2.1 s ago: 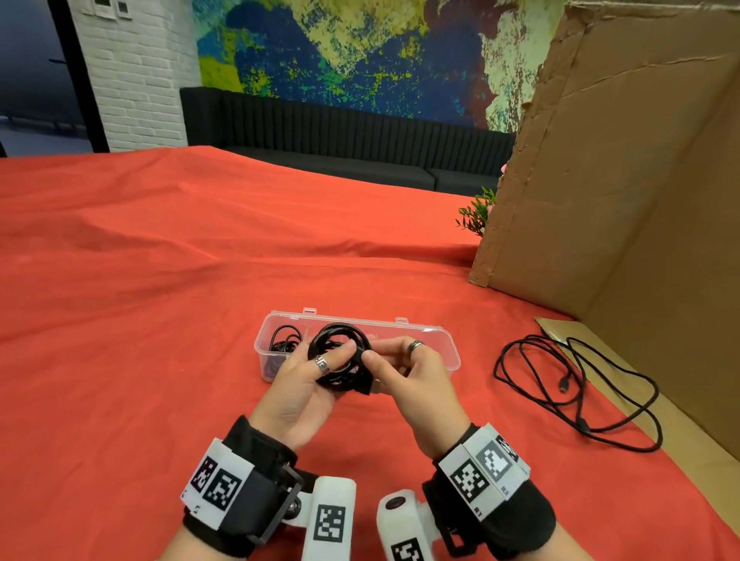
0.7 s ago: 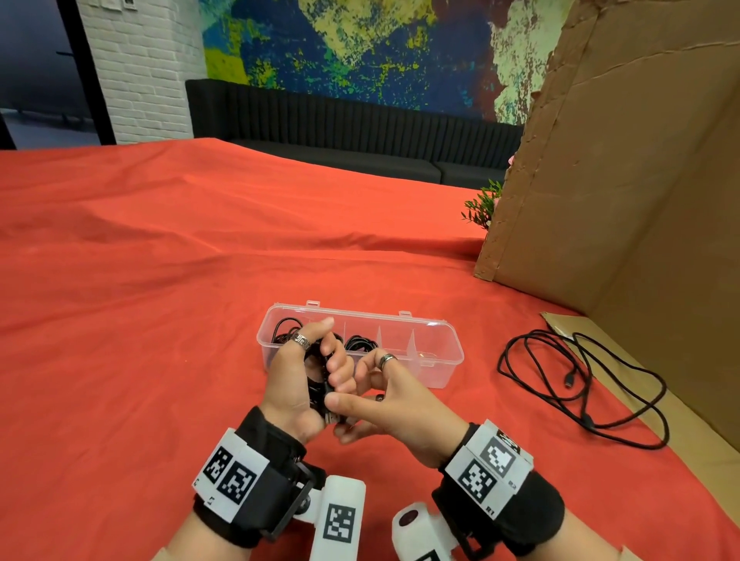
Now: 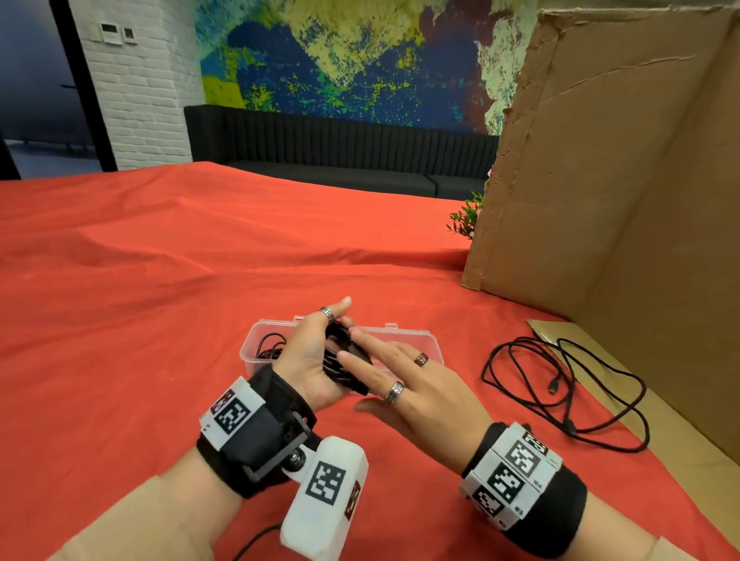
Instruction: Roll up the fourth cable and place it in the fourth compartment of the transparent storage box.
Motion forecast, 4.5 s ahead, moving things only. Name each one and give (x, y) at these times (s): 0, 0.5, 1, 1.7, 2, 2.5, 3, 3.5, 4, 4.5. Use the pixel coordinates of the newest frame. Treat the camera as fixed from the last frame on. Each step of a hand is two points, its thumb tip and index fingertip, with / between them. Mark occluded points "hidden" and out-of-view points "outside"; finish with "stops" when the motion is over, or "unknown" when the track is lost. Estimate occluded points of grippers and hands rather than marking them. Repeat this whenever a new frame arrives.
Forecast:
small coiled black cable: (343, 359) (404, 338) (387, 347) (380, 361) (382, 365) stops
left hand: (357, 299)/(346, 327) (374, 287)/(403, 337) (353, 366)/(367, 365) (352, 364)/(373, 353) (376, 366)/(372, 356) (371, 363)/(371, 358) (373, 365)/(382, 363) (372, 365)/(381, 363) (373, 367)/(373, 354) (362, 368)/(360, 382)
right hand: (355, 390)/(343, 346) (390, 357)/(385, 334) (386, 346)/(383, 334) (388, 361)/(389, 361) (382, 360)/(391, 362) (381, 359)/(381, 358) (383, 368)/(385, 365) (384, 367)/(393, 357) (390, 364)/(390, 361) (390, 368)/(389, 364)

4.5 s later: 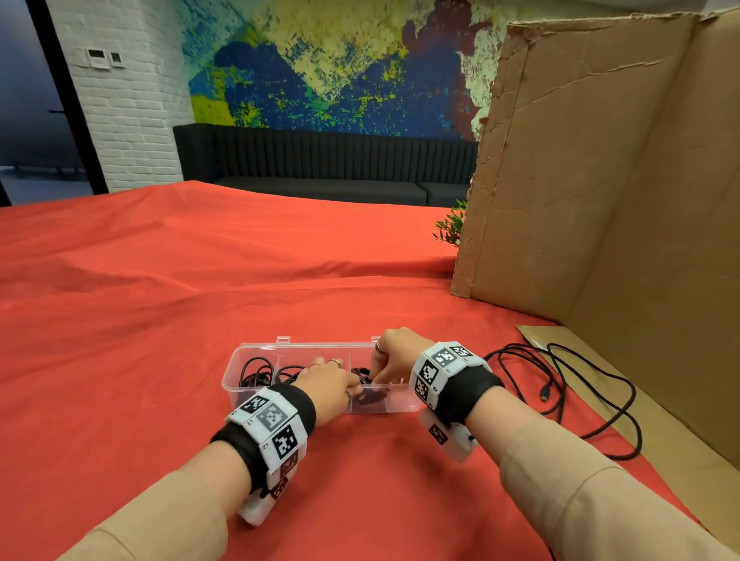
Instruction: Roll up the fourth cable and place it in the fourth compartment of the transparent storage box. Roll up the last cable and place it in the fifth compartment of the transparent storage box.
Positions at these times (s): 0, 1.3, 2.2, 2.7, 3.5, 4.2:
long black cable: (564, 394) (538, 383) (490, 406) (466, 422) (516, 429) (509, 426)
left hand: (349, 385)/(348, 399) (361, 383)/(360, 388) (385, 301)/(406, 367) (369, 375)/(387, 355) (341, 307)/(362, 293) (364, 266)/(384, 258)
right hand: (377, 384)/(376, 379) (534, 412)/(535, 399) (422, 333)/(413, 318) (370, 363)/(371, 343) (381, 382)/(368, 369) (355, 393)/(350, 388)

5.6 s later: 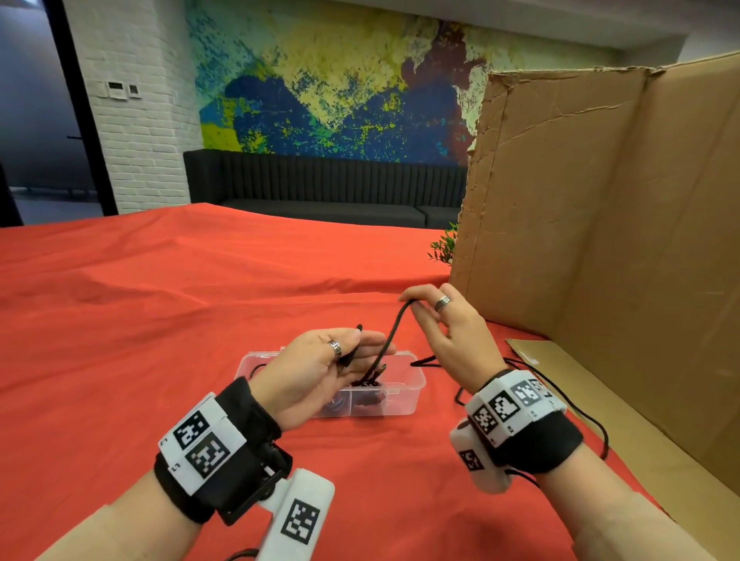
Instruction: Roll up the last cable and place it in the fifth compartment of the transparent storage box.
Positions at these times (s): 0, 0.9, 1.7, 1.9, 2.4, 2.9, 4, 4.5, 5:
long black cable: (430, 361) (505, 363) (470, 393) (443, 424) (406, 353) (387, 324) (347, 254) (323, 294) (373, 293)
left hand: (362, 333)/(388, 341) (357, 309)/(385, 304) (363, 276)/(380, 274) (380, 304)/(387, 302) (346, 317)/(343, 320) (368, 296)/(378, 296) (376, 283)/(377, 290) (166, 239)/(178, 265) (397, 311)/(396, 316)
right hand: (412, 300)/(398, 304) (400, 347)/(397, 348) (365, 378)/(357, 378) (372, 374)/(371, 383) (409, 357)/(410, 354) (365, 368)/(366, 383) (356, 298)/(361, 323) (482, 316)/(495, 338) (378, 321)/(394, 342)

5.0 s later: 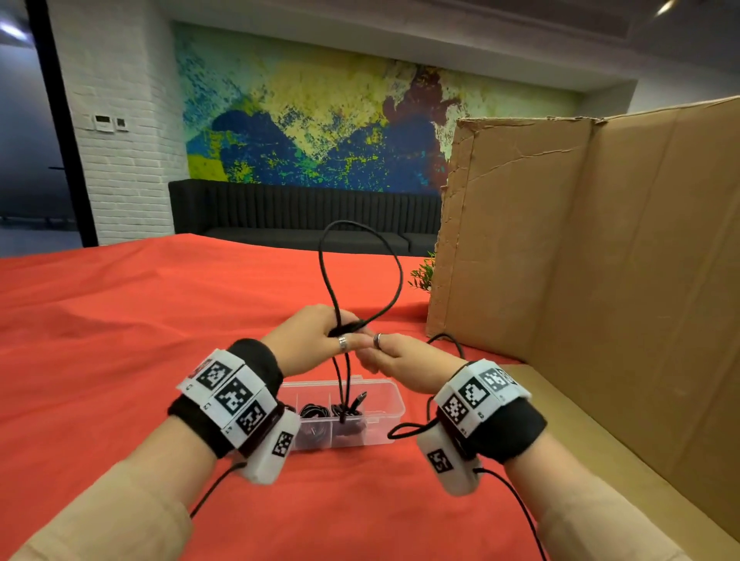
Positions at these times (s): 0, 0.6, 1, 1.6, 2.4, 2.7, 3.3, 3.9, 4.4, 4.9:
long black cable: (349, 324) (299, 301) (316, 338) (327, 342) (348, 330) (365, 355) (352, 353) (400, 341) (367, 329) (343, 301)
left hand: (372, 341)/(372, 346) (184, 279)/(168, 292) (245, 335)/(229, 352) (335, 322)/(327, 347) (326, 321)/(340, 359) (327, 313)/(327, 339) (345, 274)/(364, 265) (378, 307)/(387, 329) (377, 328)/(377, 332) (239, 281)/(219, 307)
right hand: (355, 351)/(370, 371) (494, 345)/(509, 366) (504, 236)/(487, 242) (351, 344)/(351, 367) (390, 303)/(387, 323) (444, 318)/(464, 285) (352, 369)/(343, 383) (420, 310)/(418, 308) (336, 398)/(355, 423) (454, 323)/(472, 343)

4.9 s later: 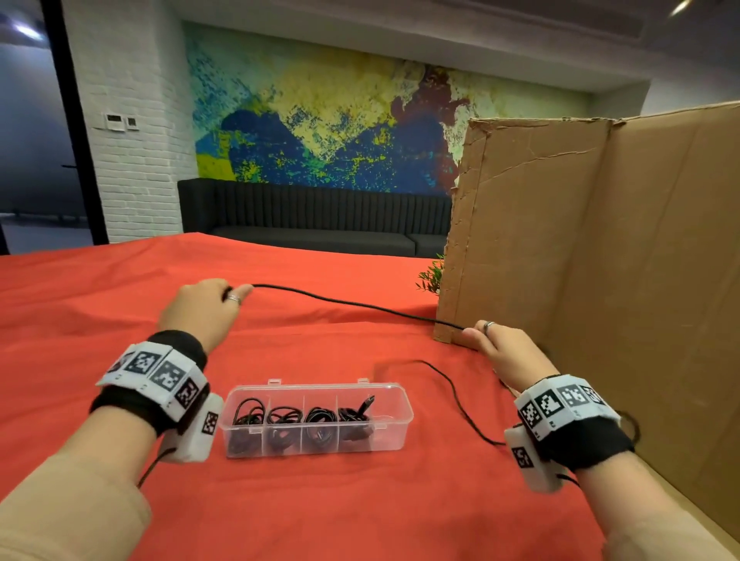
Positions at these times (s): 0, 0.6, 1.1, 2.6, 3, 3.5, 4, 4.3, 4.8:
long black cable: (353, 304) (352, 355) (362, 325) (340, 325) (361, 345) (344, 327) (351, 301) (381, 342) (383, 317)
left hand: (247, 282)/(227, 309) (245, 280)/(192, 267) (373, 342)/(364, 350) (341, 316)/(325, 331) (362, 307)/(369, 319) (354, 313)/(357, 327) (356, 275)/(370, 266) (390, 336)/(379, 345) (344, 301)/(327, 299)
right hand: (466, 328)/(484, 350) (453, 329)/(460, 345) (381, 335)/(391, 365) (394, 308)/(389, 312) (374, 328)/(366, 333) (364, 371)/(355, 368) (352, 395)/(356, 415) (357, 407)/(372, 424) (457, 343)/(459, 351)

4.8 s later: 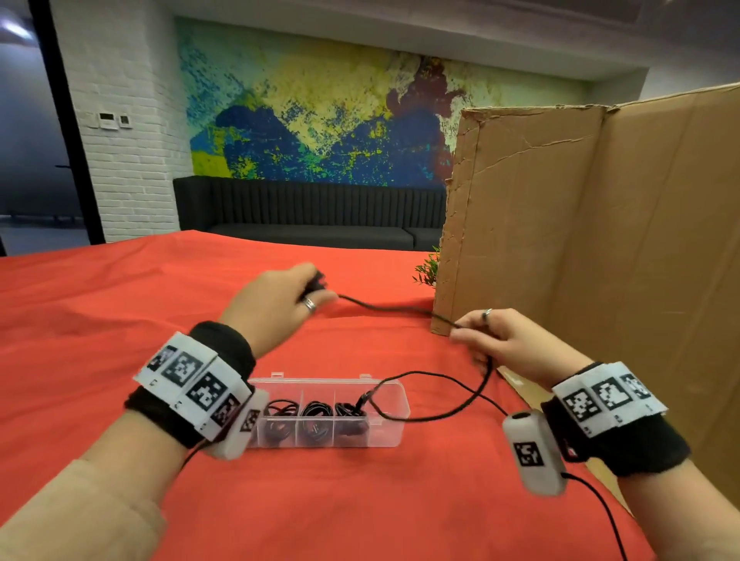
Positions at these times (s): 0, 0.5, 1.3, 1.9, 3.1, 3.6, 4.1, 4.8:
long black cable: (376, 310) (329, 315) (343, 309) (340, 352) (334, 305) (363, 371) (346, 355) (312, 318)
left hand: (336, 294)/(318, 292) (222, 285)/(202, 308) (336, 283)/(354, 274) (365, 345)/(341, 363) (340, 287)/(352, 284) (373, 367)/(368, 373) (356, 342)/(353, 359) (303, 285)/(325, 282)
right hand: (451, 335)/(452, 343) (501, 295)/(514, 286) (355, 350)/(341, 342) (442, 308)/(440, 313) (348, 383)/(352, 391) (402, 330)/(402, 337) (365, 354)/(366, 347) (353, 392)/(351, 387)

